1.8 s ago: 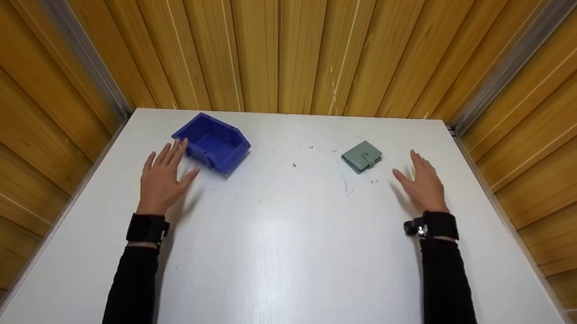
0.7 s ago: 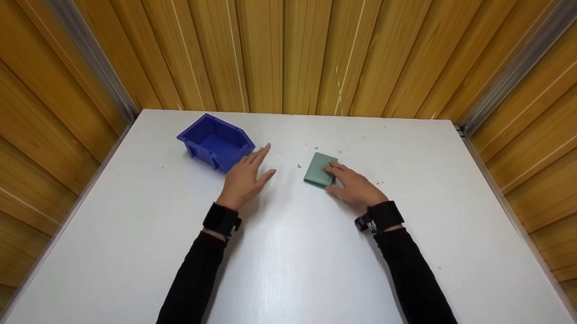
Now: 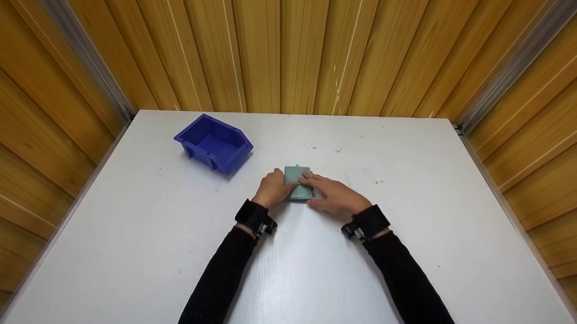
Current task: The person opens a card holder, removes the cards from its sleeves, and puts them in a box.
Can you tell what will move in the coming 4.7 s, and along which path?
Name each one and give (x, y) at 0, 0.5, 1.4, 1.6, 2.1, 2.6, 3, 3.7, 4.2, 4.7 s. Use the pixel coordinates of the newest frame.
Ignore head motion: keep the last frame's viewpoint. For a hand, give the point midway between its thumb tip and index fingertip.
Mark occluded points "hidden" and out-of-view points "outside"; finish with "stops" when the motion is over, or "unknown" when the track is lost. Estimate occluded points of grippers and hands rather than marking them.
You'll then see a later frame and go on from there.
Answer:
left hand: (293, 181) (294, 184) (294, 187) (294, 187) (294, 187) (302, 181) (309, 177) (309, 176) (308, 177) (298, 181)
right hand: (308, 194) (312, 186) (308, 188) (308, 186) (312, 186) (317, 184) (317, 184) (319, 184) (333, 186) (333, 186)

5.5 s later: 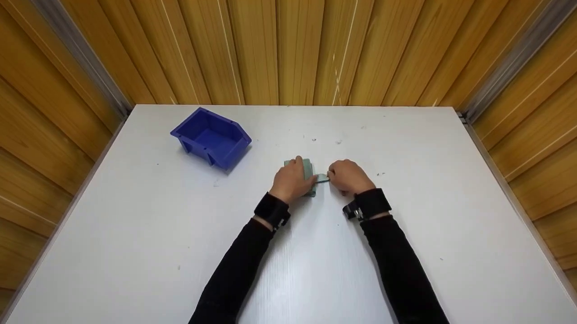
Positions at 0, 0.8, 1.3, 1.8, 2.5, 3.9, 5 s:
left hand: (311, 172) (303, 166) (286, 181) (292, 181) (292, 181) (317, 174) (318, 173)
right hand: (334, 179) (334, 179) (355, 179) (363, 178) (326, 176) (327, 181) (327, 181)

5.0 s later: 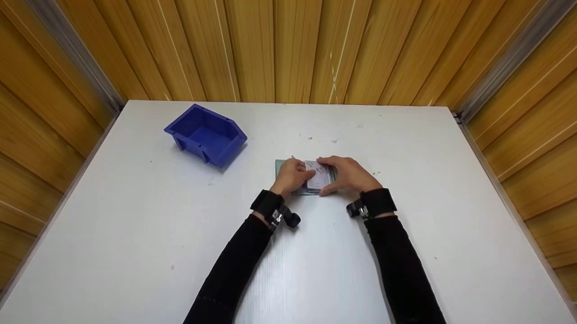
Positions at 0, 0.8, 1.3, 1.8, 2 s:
white patterned card: (316, 175) (301, 174) (287, 162) (279, 146) (259, 135)
left hand: (314, 172) (299, 172) (286, 161) (277, 144) (257, 133)

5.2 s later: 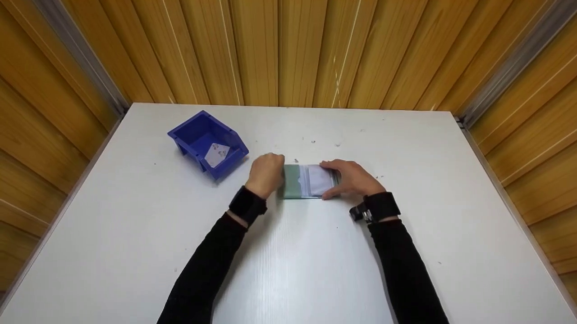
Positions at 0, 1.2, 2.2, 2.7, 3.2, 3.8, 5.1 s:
white patterned card: hidden hidden (320, 180) (320, 179) (321, 179) (321, 179) (300, 173)
left hand: (281, 171) (288, 161) (297, 186) (317, 174) (319, 178) (320, 177) (299, 171)
right hand: (326, 184) (310, 177) (331, 183) stops

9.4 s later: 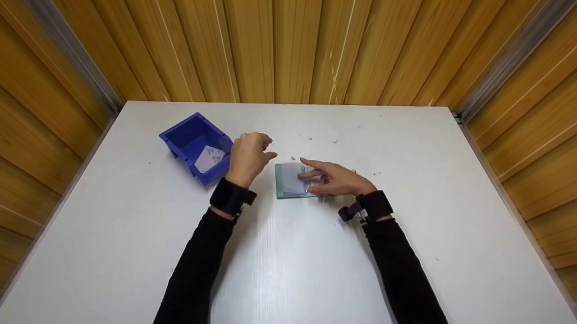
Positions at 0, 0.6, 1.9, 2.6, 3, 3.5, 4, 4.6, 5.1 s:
white patterned card: hidden hidden (321, 177) (323, 176) (323, 176) (322, 176) (322, 176) (308, 175) (289, 152)
left hand: (279, 151) (295, 187) (318, 174) (320, 176) (320, 176) (324, 176) (323, 176) (309, 177) (291, 155)
right hand: (309, 179) (315, 180) (334, 180) (336, 180) (336, 180) stops

